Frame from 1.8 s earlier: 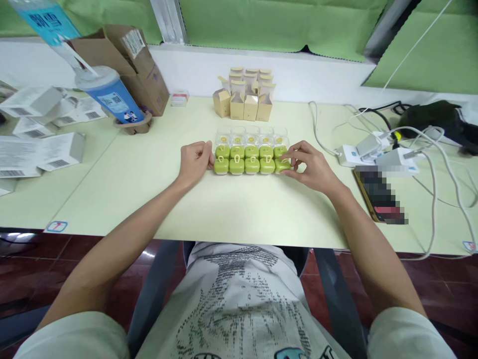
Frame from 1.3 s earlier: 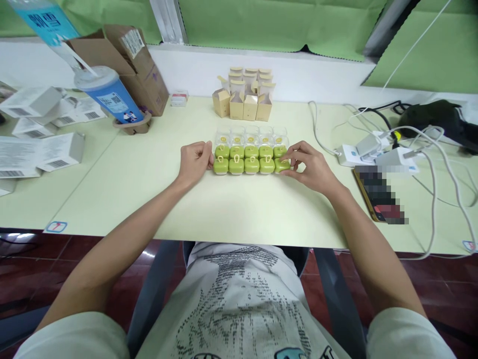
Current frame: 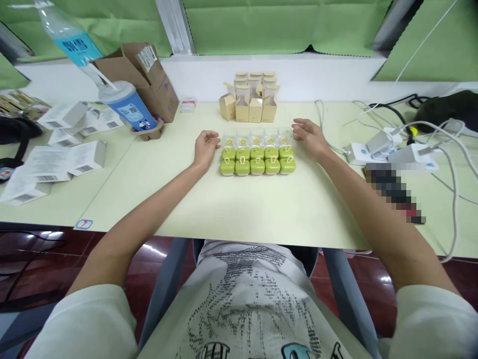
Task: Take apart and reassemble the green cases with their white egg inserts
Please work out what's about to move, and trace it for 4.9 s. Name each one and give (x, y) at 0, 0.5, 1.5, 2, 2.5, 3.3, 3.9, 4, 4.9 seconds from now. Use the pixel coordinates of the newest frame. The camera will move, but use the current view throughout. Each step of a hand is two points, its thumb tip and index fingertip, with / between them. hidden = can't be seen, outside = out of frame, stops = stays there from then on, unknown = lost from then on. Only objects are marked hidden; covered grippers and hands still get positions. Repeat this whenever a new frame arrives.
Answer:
left hand: (221, 136)/(215, 135) (222, 139)/(221, 135) (219, 135)/(214, 135) (215, 137)/(214, 139) (210, 139)/(203, 142) (211, 145)/(201, 148) (211, 145)/(202, 149) (211, 145)/(202, 149) (213, 141)/(204, 147)
right hand: (288, 126)/(293, 124) (281, 128)/(285, 127) (305, 132)/(310, 136) (305, 137)/(309, 139) (308, 142)/(320, 145) (303, 148)/(317, 150) (302, 149)/(316, 150) (302, 149)/(316, 150) (305, 147)/(315, 148)

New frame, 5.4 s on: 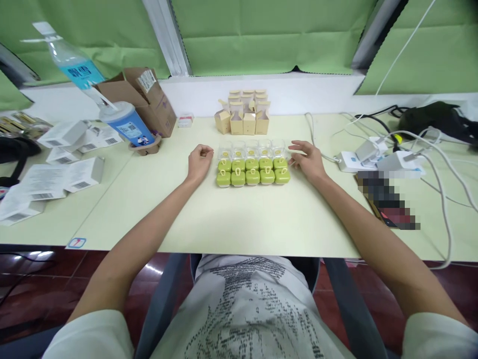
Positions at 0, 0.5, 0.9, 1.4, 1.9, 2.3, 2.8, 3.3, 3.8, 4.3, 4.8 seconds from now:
green case with yellow loop: (224, 166) (224, 166) (224, 166) (224, 166) (226, 166) (225, 165) (218, 138) (225, 133) (226, 138) (226, 142) (226, 143)
green case with yellow loop: (280, 164) (280, 164) (280, 164) (280, 164) (281, 163) (280, 163) (293, 134) (282, 132) (280, 138) stops
left hand: (211, 154)/(212, 152) (212, 160)/(214, 153) (211, 160)/(214, 153) (209, 158)/(212, 152) (226, 159)/(225, 159) (229, 163)/(224, 164) (221, 131)/(215, 133) (223, 129)/(223, 128) (224, 137)/(226, 134) (225, 139)/(225, 137) (226, 141)/(224, 139)
right hand: (291, 157)/(291, 144) (287, 153)/(288, 151) (289, 156)/(290, 152) (290, 156)/(290, 153) (283, 155)/(285, 155) (277, 161)/(282, 163) (289, 128)/(296, 131) (284, 125)/(286, 127) (283, 133)/(283, 134) (273, 137)/(281, 136) (273, 137)/(281, 137)

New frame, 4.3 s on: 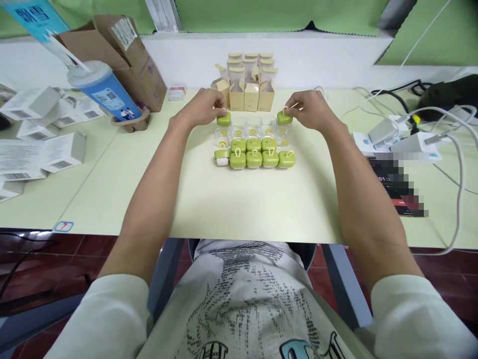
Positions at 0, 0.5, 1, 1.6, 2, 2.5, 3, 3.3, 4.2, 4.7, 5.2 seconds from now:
green case with yellow loop: (222, 158) (222, 158) (222, 158) (222, 158) (222, 158) (222, 158) (222, 158) (222, 158) (220, 160) (218, 126) (220, 125)
green case with yellow loop: (287, 159) (287, 159) (287, 159) (287, 159) (287, 159) (287, 159) (287, 159) (287, 159) (286, 159) (291, 128) (286, 126)
left hand: (223, 116)/(223, 113) (224, 118)/(222, 115) (228, 121)/(225, 119) (231, 126)/(225, 124) (232, 119)/(231, 113) (244, 122)/(246, 115) (246, 122)/(251, 115) (221, 141)/(219, 134) (220, 160)/(217, 149) (219, 123)/(215, 121) (219, 124)/(217, 122)
right hand: (277, 115)/(287, 114) (277, 114)/(287, 114) (276, 121)/(281, 118) (278, 121)/(283, 121) (277, 113)/(277, 116) (262, 117)/(258, 116) (258, 115)/(255, 116) (277, 144)/(287, 134) (282, 168)/(288, 151) (296, 137)/(294, 127) (288, 131)/(286, 122)

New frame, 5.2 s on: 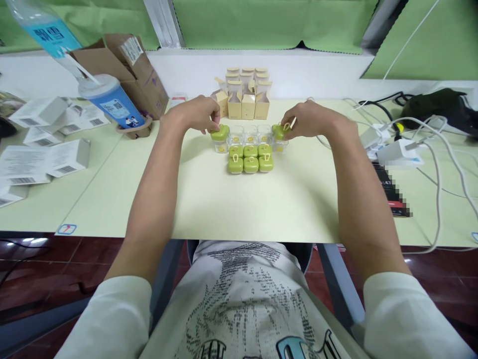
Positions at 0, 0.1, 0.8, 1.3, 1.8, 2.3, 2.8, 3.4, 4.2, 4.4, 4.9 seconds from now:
green case with yellow loop: (220, 133) (221, 134) (222, 135) (215, 132) (219, 133) (221, 137) (222, 141) (223, 138) (221, 142) stops
left hand: (219, 131)/(217, 129) (219, 133)/(217, 130) (221, 132)/(219, 129) (210, 123)/(209, 123) (224, 133)/(221, 127) (224, 140)/(222, 133) (226, 141)/(225, 121) (227, 144)/(228, 126) (230, 148)/(236, 114) (233, 152)/(242, 119) (234, 147)/(244, 120)
right hand: (284, 138)/(281, 129) (284, 139)/(281, 130) (281, 144)/(277, 133) (274, 148)/(277, 135) (276, 148)/(276, 137) (276, 147)/(276, 135) (275, 143)/(278, 131) (270, 146)/(269, 127) unknown

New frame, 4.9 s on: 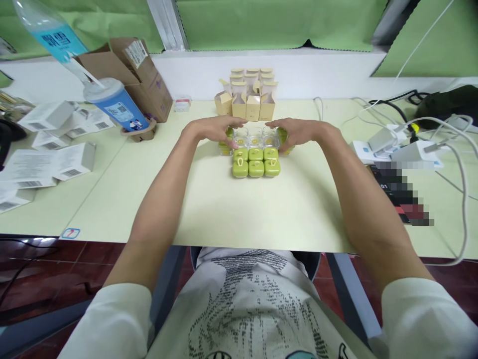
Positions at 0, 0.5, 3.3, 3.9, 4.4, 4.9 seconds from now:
green case with yellow loop: (240, 155) (240, 155) (242, 123) (240, 125) (241, 125) (241, 131)
left hand: (238, 149)/(249, 121) (243, 138)/(246, 131) (241, 156)/(243, 96) (242, 156)/(245, 103) (245, 157)/(251, 117) (229, 157)/(235, 104)
right hand: (277, 155)/(263, 126) (274, 142)/(263, 114) (242, 133)/(241, 129) (237, 136)/(241, 132) (230, 136)/(241, 128) (233, 139)/(241, 133)

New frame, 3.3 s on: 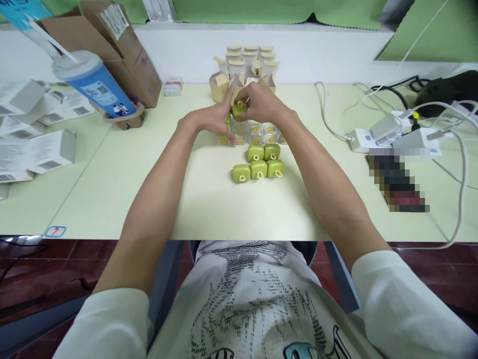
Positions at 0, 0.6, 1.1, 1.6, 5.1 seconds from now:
green case with yellow loop: (239, 109) (237, 111) (238, 111) (239, 118) (238, 118)
green case with yellow loop: (241, 174) (241, 174) (241, 174) (241, 174) (238, 128)
left hand: (240, 146)/(241, 78) (241, 146)/(242, 86) (244, 146)/(249, 103) (227, 146)/(232, 88) (232, 143)/(231, 98)
right hand: (240, 120)/(239, 116) (234, 124)/(238, 120) (227, 124)/(238, 115) (230, 127)/(239, 120) (234, 141)/(235, 130)

